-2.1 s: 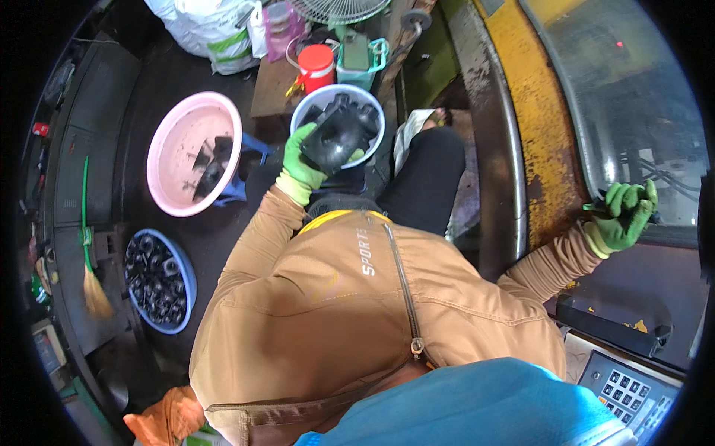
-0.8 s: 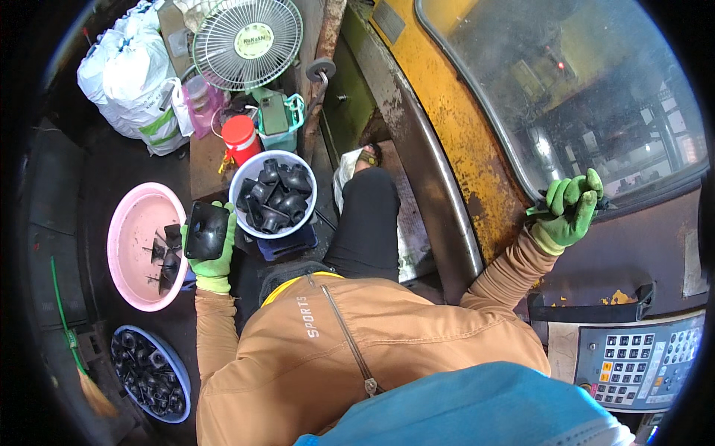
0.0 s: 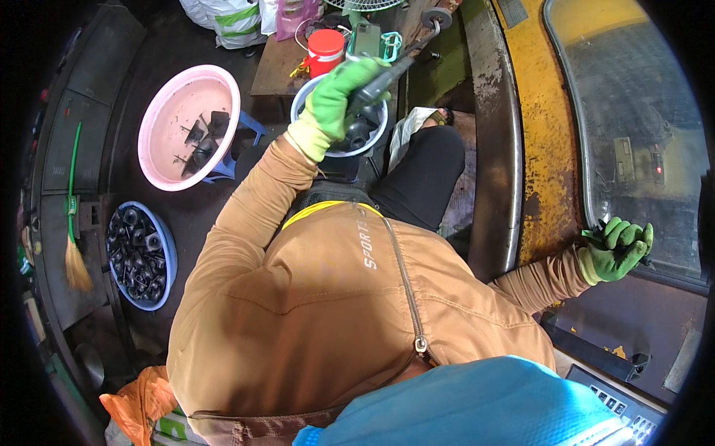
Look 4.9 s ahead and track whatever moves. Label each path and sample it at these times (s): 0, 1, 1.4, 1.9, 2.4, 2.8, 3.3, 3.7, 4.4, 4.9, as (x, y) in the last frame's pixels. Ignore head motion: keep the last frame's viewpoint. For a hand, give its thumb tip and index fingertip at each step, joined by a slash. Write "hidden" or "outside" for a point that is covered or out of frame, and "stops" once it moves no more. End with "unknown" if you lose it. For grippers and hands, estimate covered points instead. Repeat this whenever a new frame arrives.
black plastic horn-shaped part: (374, 87) (366, 80) (361, 87) (364, 114) (363, 123) (368, 114) (373, 94) (368, 82) (336, 72) (335, 82)
green-handled trimming knife: (609, 240) (609, 240) (609, 234) (392, 104) (379, 112) (386, 111) (386, 102) (376, 122) (404, 122) (372, 102)
left hand: (369, 63)/(385, 59) (383, 96)/(373, 67) (369, 102)/(374, 69) (369, 135)/(374, 110) (361, 143)/(370, 116) (379, 119)/(384, 102) (379, 95)/(384, 78) (367, 92)/(379, 62) (331, 65)/(356, 59) (320, 70)/(346, 68)
right hand: (639, 248)/(649, 228) (640, 252)/(648, 228) (641, 246)/(634, 201) (404, 112)/(395, 97) (392, 119)/(380, 103) (394, 124)/(389, 106) (383, 118)/(387, 101) (372, 106)/(363, 111) (412, 106)/(397, 98) (374, 108)/(376, 94)

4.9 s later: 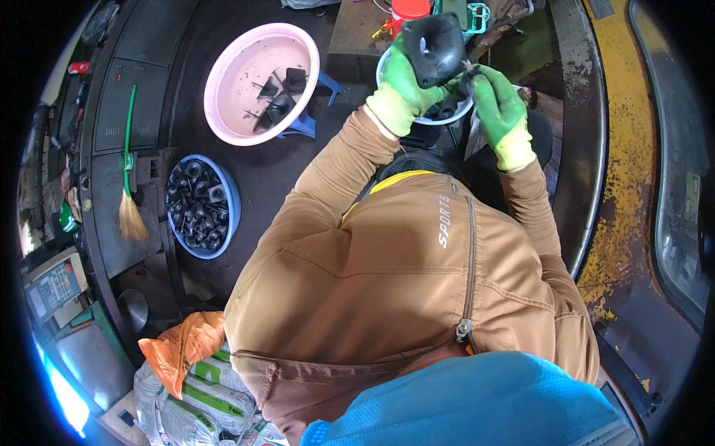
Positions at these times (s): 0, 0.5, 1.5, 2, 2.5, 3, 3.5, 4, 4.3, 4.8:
black plastic horn-shaped part: (433, 49) (477, 92) (482, 103) (449, 142) (267, 165) (238, 207) hidden hidden hidden hidden
green-handled trimming knife: (471, 76) hidden hidden hidden (475, 108) (493, 107) (485, 119) (496, 97) (513, 95) (512, 96)
left hand: (418, 35)/(444, 37) (491, 111)/(484, 68) (496, 125)/(499, 84) (440, 173)/(480, 150) (285, 179)/(283, 173) (239, 205)/(236, 209) (257, 204)/(258, 202) (297, 156)/(298, 149) (353, 87)/(363, 89) (427, 67)/(406, 63)
right hand: (474, 83)/(474, 68) (463, 94)/(464, 66) (488, 95)/(472, 73) (447, 162)/(436, 119) (471, 80)/(459, 90) (489, 75)/(475, 83) (478, 80)/(464, 89) (497, 65)/(479, 68) (526, 68)/(505, 65) (521, 70)/(501, 67)

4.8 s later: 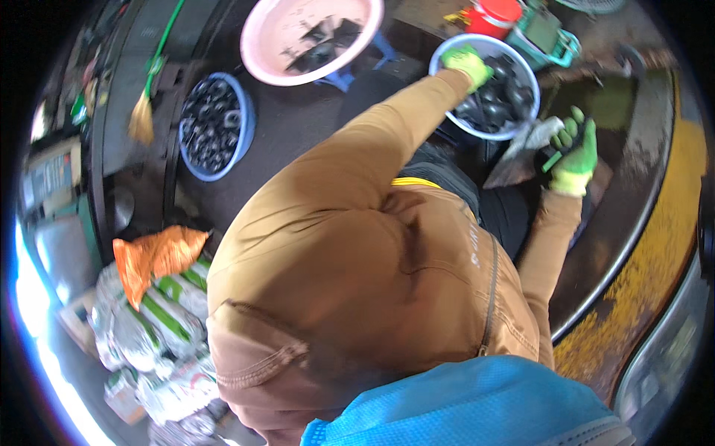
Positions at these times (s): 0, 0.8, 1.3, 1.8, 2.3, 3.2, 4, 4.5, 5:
black plastic horn-shaped part: hidden (516, 86) (527, 139) (507, 175) (541, 145) (502, 195) (534, 164) (491, 208) (501, 104)
green-handled trimming knife: (567, 145) (527, 150) hidden hidden hidden hidden hidden hidden (546, 167)
left hand: (492, 72)/(471, 58) (531, 115)/(533, 64) (540, 181)/(550, 123) (495, 202)/(529, 182) (540, 186)/(568, 130) (480, 222)/(522, 210) (537, 193)/(568, 161) (466, 226)/(512, 229) (514, 117)/(520, 78)
right hand: (589, 124)/(570, 111) (555, 118)/(528, 106) (530, 132)/(525, 101) (479, 189)/(490, 147) (537, 144)/(550, 109) (475, 186)/(489, 144) (488, 156)/(518, 125) (488, 167)/(487, 138) (573, 145)/(544, 122)

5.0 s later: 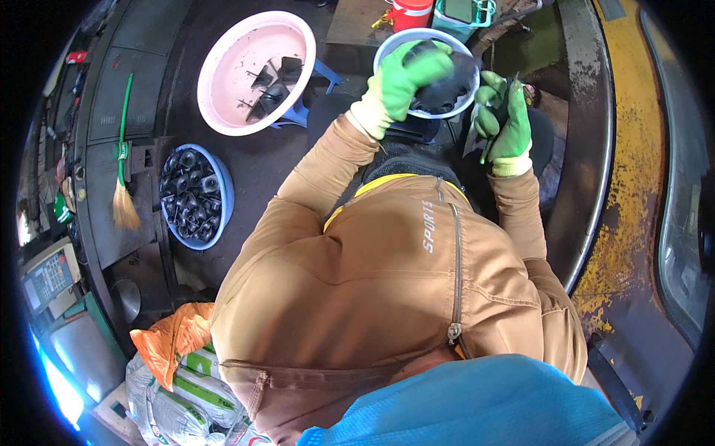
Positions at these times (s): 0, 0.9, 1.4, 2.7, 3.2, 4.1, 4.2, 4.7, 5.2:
black plastic horn-shaped part: (439, 76) (442, 97) (446, 85) (443, 42) (423, 86) (426, 62) (427, 60) (434, 51) (442, 58)
green-handled trimming knife: (500, 115) (457, 89) (463, 87) (473, 92) (445, 73) (459, 73) (458, 71) (459, 84) (471, 132)
left hand: (453, 81)/(447, 49) (445, 122)/(442, 91) (451, 90)/(449, 74) (448, 65)/(436, 22) (423, 40)/(455, 58) (411, 30)/(434, 17) (412, 30)/(430, 7) (442, 52)/outside (457, 89)/outside
right hand: (515, 85)/(483, 78) (468, 100)/(457, 79) (466, 104)/(461, 82) (476, 52)/(468, 45) (454, 92)/(438, 67) (459, 92)/(453, 73) (457, 91)/(451, 72) (453, 90)/(442, 78) (466, 88)/(446, 103)

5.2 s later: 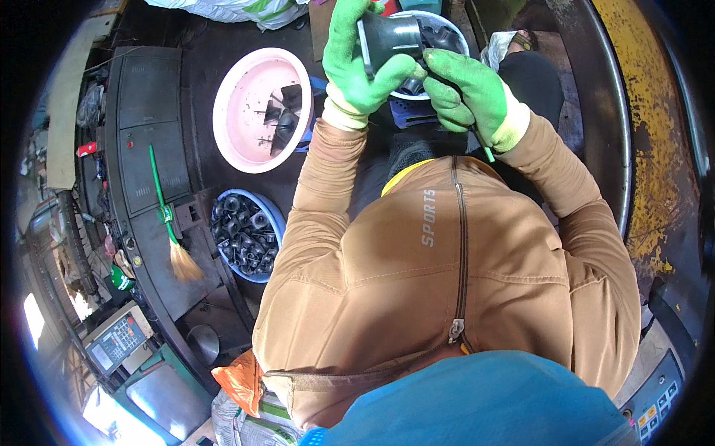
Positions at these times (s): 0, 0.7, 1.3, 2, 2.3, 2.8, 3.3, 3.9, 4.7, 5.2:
black plastic horn-shaped part: (389, 41) (362, 45) (339, 107) (329, 214) (328, 222) (234, 236) hidden hidden hidden hidden
green-handled trimming knife: (456, 98) (444, 62) (374, 111) hidden hidden hidden hidden (500, 56) (461, 76) (473, 101)
left hand: (418, 64)/outside (316, 44)/(344, 23) (325, 105)/(338, 94) (326, 219)/(327, 219) (322, 227)/(327, 226) (231, 239)/(234, 236) (291, 214)/(294, 214) (299, 129)/(300, 119) (417, 72)/(425, 60) (446, 54)/(415, 21)
right hand: (432, 57)/(419, 80) (421, 20)/(408, 20) (366, 116)/(347, 90) (425, 37)/(420, 51) (455, 43)/(451, 55) (461, 38)/(455, 50) (458, 46)/(451, 56) (486, 25)/(476, 30) (440, 36)/(434, 40) (443, 55)/(430, 60)

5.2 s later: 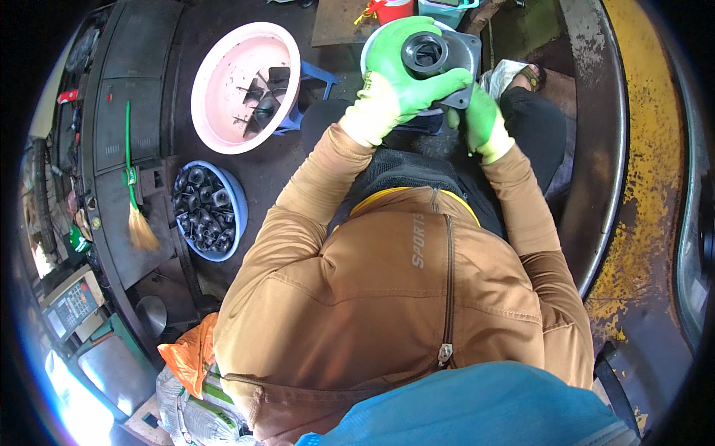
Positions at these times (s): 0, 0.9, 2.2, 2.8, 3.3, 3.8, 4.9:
black plastic horn-shaped part: (438, 61) (451, 83) (450, 90) (453, 111) (465, 91) (450, 116) (413, 60)
green-handled trimming knife: (470, 134) hidden hidden hidden hidden hidden (474, 96)
left hand: (458, 81)/(436, 37) (469, 102)/(459, 66) (470, 116)/(470, 75) (438, 142)/(492, 100) (481, 107)/(478, 64) (457, 145)/(477, 107) (428, 74)/(416, 48)
right hand: (452, 79)/(437, 80) (442, 109)/(438, 79) (438, 110)/(437, 73) (431, 110)/(427, 75) (468, 90)/(462, 60) (443, 138)/(432, 99) (480, 72)/(466, 59)

